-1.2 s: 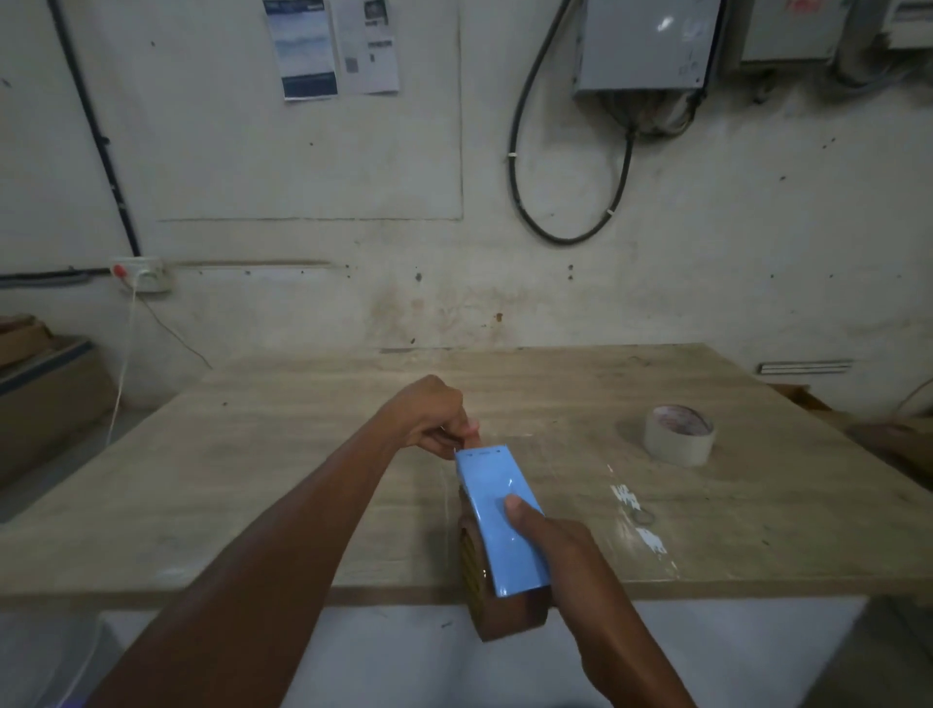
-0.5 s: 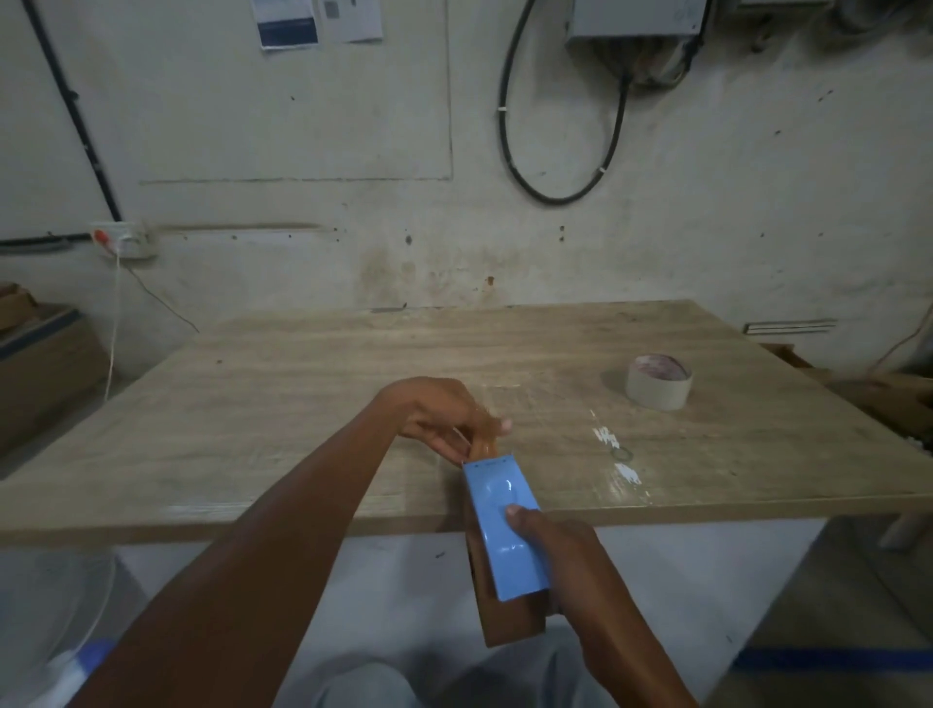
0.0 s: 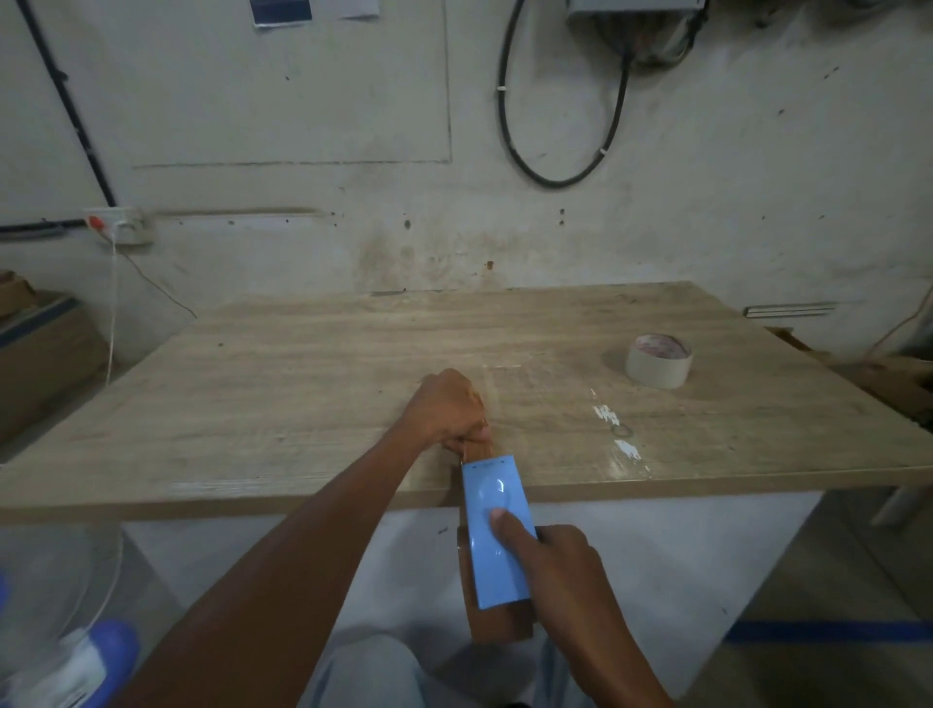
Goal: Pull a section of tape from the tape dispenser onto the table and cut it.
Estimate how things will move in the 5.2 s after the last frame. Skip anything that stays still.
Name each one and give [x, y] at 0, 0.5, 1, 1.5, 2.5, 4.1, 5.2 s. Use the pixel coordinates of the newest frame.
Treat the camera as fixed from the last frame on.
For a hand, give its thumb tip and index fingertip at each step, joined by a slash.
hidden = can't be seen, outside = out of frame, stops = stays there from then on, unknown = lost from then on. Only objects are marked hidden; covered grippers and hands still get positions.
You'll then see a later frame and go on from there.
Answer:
blue tape dispenser with brown tape roll: [496, 543] [497, 555] [496, 555] [494, 557] [505, 585] [452, 611] [523, 366]
strip of brown tape: [478, 439] [478, 446] [475, 454] [478, 459] stops
left hand: [472, 422]/[479, 426] [491, 454]/[479, 427] [483, 435]/[470, 448] [496, 445]/[479, 413] [511, 436]/[486, 392] [509, 433]/[485, 393] [468, 402]/[466, 391]
right hand: [491, 505]/[496, 550] [487, 510]/[494, 570] [496, 510]/[497, 560] [490, 508]/[504, 564] [503, 531]/[520, 579] [447, 551]/[463, 576] [502, 407]/[510, 405]

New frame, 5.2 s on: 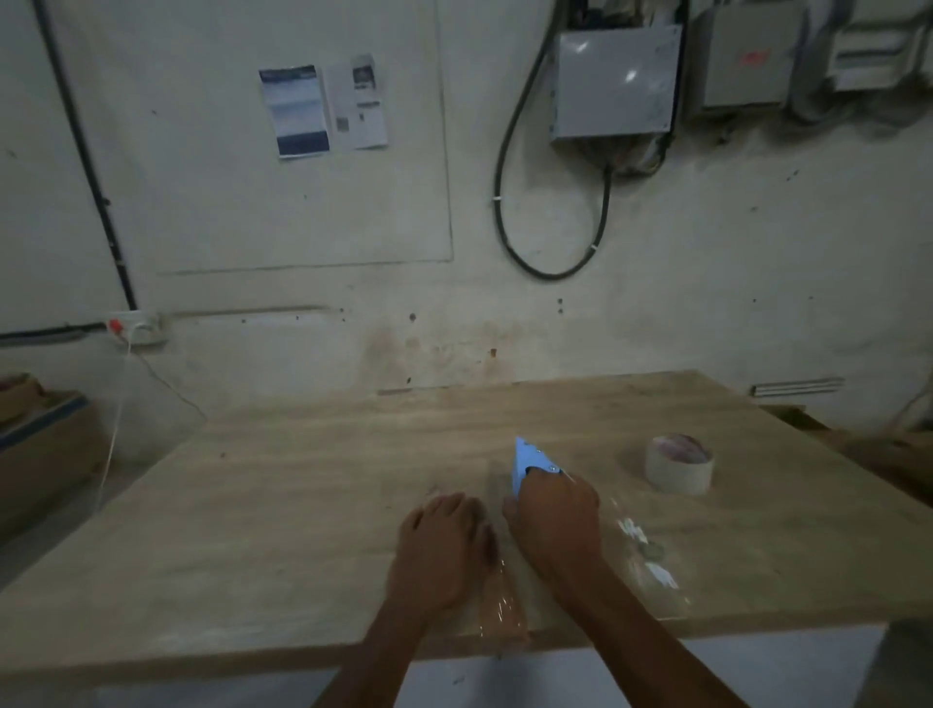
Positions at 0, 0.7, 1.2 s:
right hand: [519, 525]/[528, 524] [523, 529]/[533, 504] [522, 529]/[534, 504]

